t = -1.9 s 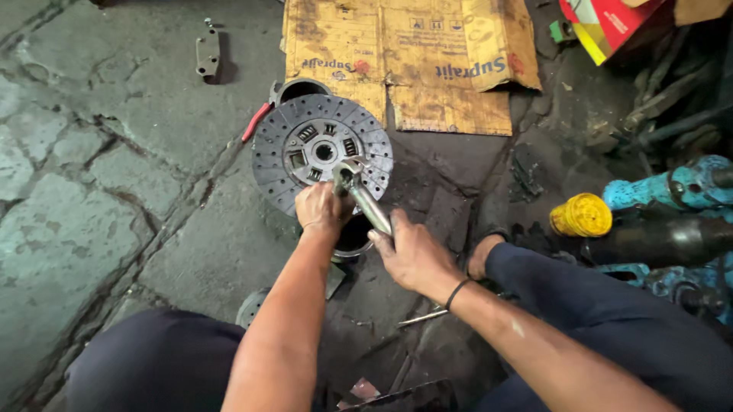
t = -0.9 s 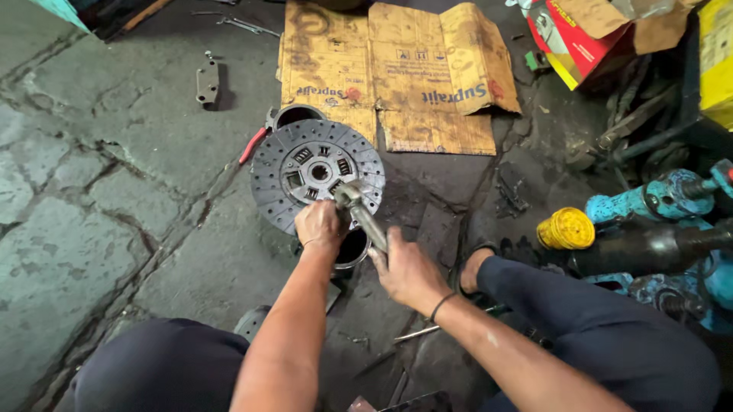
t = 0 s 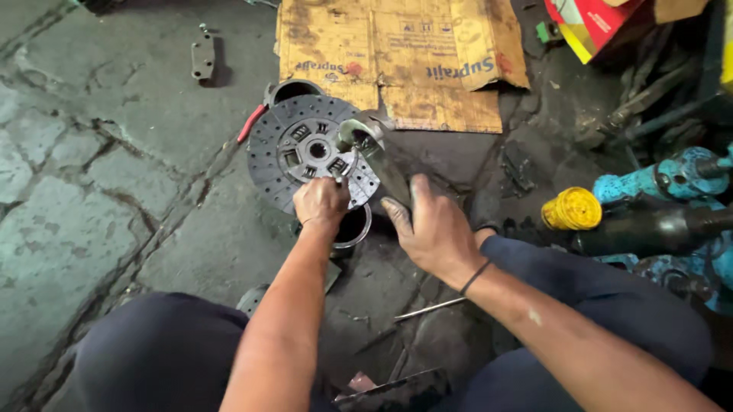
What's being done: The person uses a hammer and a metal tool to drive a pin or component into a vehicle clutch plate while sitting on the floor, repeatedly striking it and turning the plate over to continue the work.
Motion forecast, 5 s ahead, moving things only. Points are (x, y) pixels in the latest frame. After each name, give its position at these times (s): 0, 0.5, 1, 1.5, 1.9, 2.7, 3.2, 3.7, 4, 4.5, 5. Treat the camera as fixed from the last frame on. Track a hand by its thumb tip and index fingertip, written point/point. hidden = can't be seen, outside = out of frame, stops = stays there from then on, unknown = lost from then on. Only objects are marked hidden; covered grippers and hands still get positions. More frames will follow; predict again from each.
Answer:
steel claw hammer: (387, 174) (417, 88) (378, 181) (431, 181) (431, 189) (371, 208) (365, 206) (467, 183) (459, 192) (454, 201) (461, 210)
small metal punch: (340, 182) (340, 184) (334, 181) (288, 180) (318, 188) hidden hidden (255, 177) (232, 205) (254, 205) (244, 154)
left hand: (343, 179)/(330, 193) (347, 182)/(331, 195) (341, 180)/(325, 190) (304, 170)/(293, 173) (332, 196)/(327, 190) (336, 194)/(330, 192) (338, 193)/(328, 184) (247, 175)/(245, 176) (226, 210)/(225, 208) (255, 204)/(249, 207) (269, 162)/(255, 160)
right hand: (385, 204)/(411, 191) (397, 152)/(408, 145) (382, 206)/(406, 201) (426, 197)/(433, 207) (425, 203)/(434, 215) (369, 223)/(392, 221) (364, 224)/(387, 218) (457, 188)/(467, 205) (453, 188)/(458, 207) (450, 203)/(454, 217) (452, 210)/(456, 226)

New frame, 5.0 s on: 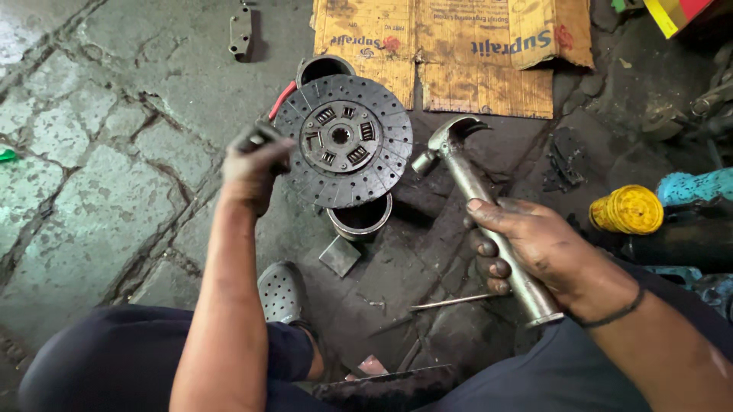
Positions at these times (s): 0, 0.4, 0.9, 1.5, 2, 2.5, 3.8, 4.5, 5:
round grey clutch plate: (340, 137) (343, 135) (364, 111) (335, 171) (332, 174) (339, 171) (336, 170) (306, 112) (347, 131)
steel claw hammer: (483, 208) (480, 216) (498, 218) (473, 192) (416, 188) (441, 182) (458, 197) (481, 217) (530, 174)
small metal punch: (268, 133) (273, 128) (280, 120) (290, 110) (304, 117) (303, 113) hidden hidden hidden
left hand: (291, 142)/(279, 139) (325, 188)/(329, 165) (345, 106)/(336, 98) (316, 128)/(317, 123) (324, 130)/(323, 118) (327, 128)/(327, 114) (333, 131)/(321, 114) (265, 50)/(265, 67) (244, 58)/(260, 71)
right hand: (472, 208)/(476, 225) (470, 212)/(474, 231) (484, 210)/(487, 234) (470, 201)/(465, 221) (406, 188)/(420, 207) (428, 192)/(434, 206) (448, 177)/(443, 207) (477, 195)/(468, 228) (491, 167)/(484, 189)

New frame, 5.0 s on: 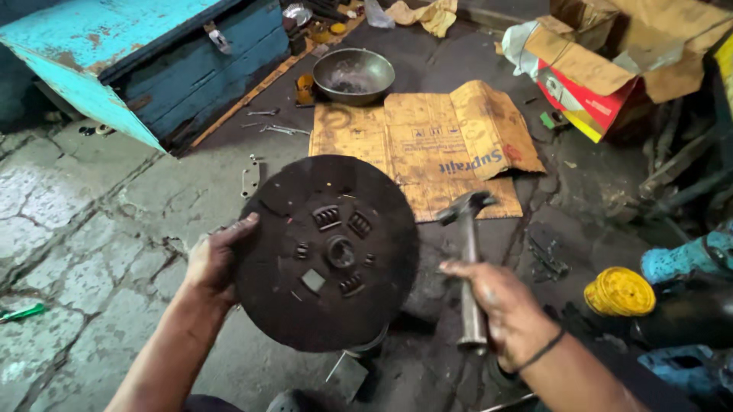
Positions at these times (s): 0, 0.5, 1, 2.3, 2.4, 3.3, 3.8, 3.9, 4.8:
round grey clutch plate: (326, 253) (365, 290) (375, 326) (328, 234) (318, 245) (318, 257) stops
steel claw hammer: (471, 265) (493, 256) (490, 257) (505, 268) (503, 269) (491, 282) (490, 286) (489, 287) (476, 288)
left hand: (249, 215)/(260, 221) (288, 239)/(306, 245) (311, 260)/(317, 274) (301, 258)/(309, 247) (289, 278)/(297, 267) (293, 299)/(273, 293) (284, 279)/(296, 283) (291, 279)/(295, 287) (278, 275)/(287, 287)
right hand: (439, 265)/(440, 283) (466, 261)/(470, 258) (461, 264)/(465, 269) (480, 268)/(471, 273) (481, 268)/(470, 273) (473, 278)/(464, 283) (471, 284)/(463, 292) (470, 285)/(462, 293) (456, 293)/(455, 298)

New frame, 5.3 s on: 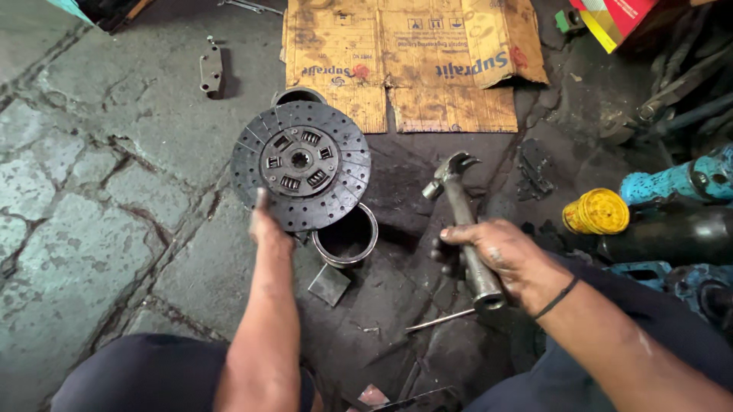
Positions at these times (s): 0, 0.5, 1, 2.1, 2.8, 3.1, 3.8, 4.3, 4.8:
round grey clutch plate: (300, 164) (292, 153) (299, 163) (300, 164) (297, 164) (299, 165) (293, 158) (294, 155) (285, 163)
steel claw hammer: (465, 224) (461, 226) (464, 228) (471, 225) (462, 233) (465, 237) (432, 124) (386, 117) (427, 141)
left hand: (262, 187)/(276, 183) (260, 184)/(275, 198) (256, 187)/(272, 181) (244, 181)/(259, 195) (259, 181)/(252, 195) (255, 183)/(265, 187) (252, 179)/(254, 198) (251, 177)/(251, 191) (242, 183)/(250, 191)
right hand: (445, 233)/(439, 241) (442, 237)/(437, 247) (445, 236)/(440, 244) (450, 236)/(447, 244) (445, 243)/(442, 253) (447, 246)/(445, 255) (433, 118)/(424, 131) (380, 118)/(375, 134) (427, 144)/(445, 160)

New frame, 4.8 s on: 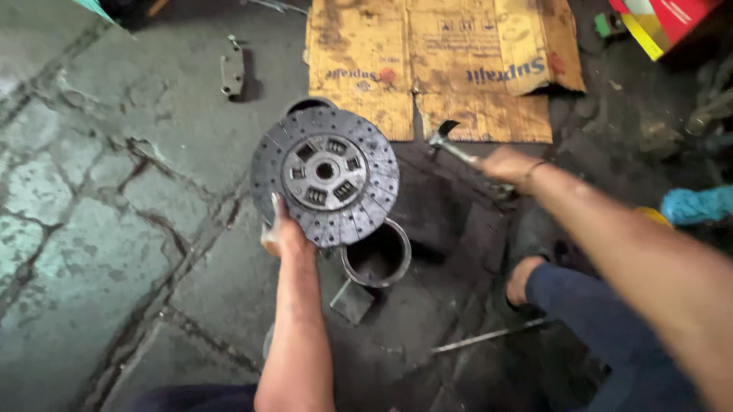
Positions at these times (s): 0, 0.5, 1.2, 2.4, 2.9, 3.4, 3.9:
steel claw hammer: (470, 159) (543, 256) (541, 277) (529, 274) (522, 279) (527, 285) (526, 283)
left hand: (278, 192)/(284, 200) (289, 191)/(296, 194) (310, 204)/(312, 207) (309, 209)/(311, 205) (318, 207)/(317, 212) (320, 211)/(311, 213) (262, 207)/(261, 197)
right hand: (469, 162)/(487, 180) (568, 288)/(562, 297) (551, 300)/(560, 329) (539, 303)/(547, 317) (532, 306)/(541, 314) stops

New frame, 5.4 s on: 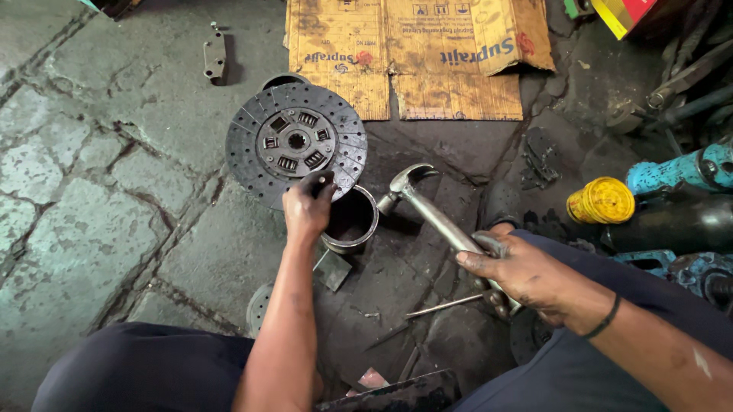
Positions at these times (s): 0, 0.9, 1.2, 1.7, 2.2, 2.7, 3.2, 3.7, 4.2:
steel claw hammer: (448, 230) (384, 203) (375, 195) (371, 209) (368, 213) (380, 207) (396, 206) (384, 207) (361, 208)
small metal punch: (322, 182) (329, 186) (327, 183) (327, 189) (319, 185) (313, 183) (301, 180) (329, 184) hidden
left hand: (332, 185)/(327, 173) (334, 187)/(324, 186) (336, 186)/(325, 185) (335, 187)/(324, 182) (330, 186)/(321, 192) (329, 183)/(311, 199) (322, 178)/(311, 190) (332, 183)/(314, 190) (328, 189)/(322, 188)
right hand: (454, 256)/(463, 262) (383, 215)/(402, 235) (372, 210)/(394, 221) (369, 220)/(388, 231) (367, 222)/(384, 240) (382, 206)/(389, 235) (391, 201)/(395, 234) (379, 209)/(395, 218) (356, 219)/(377, 224)

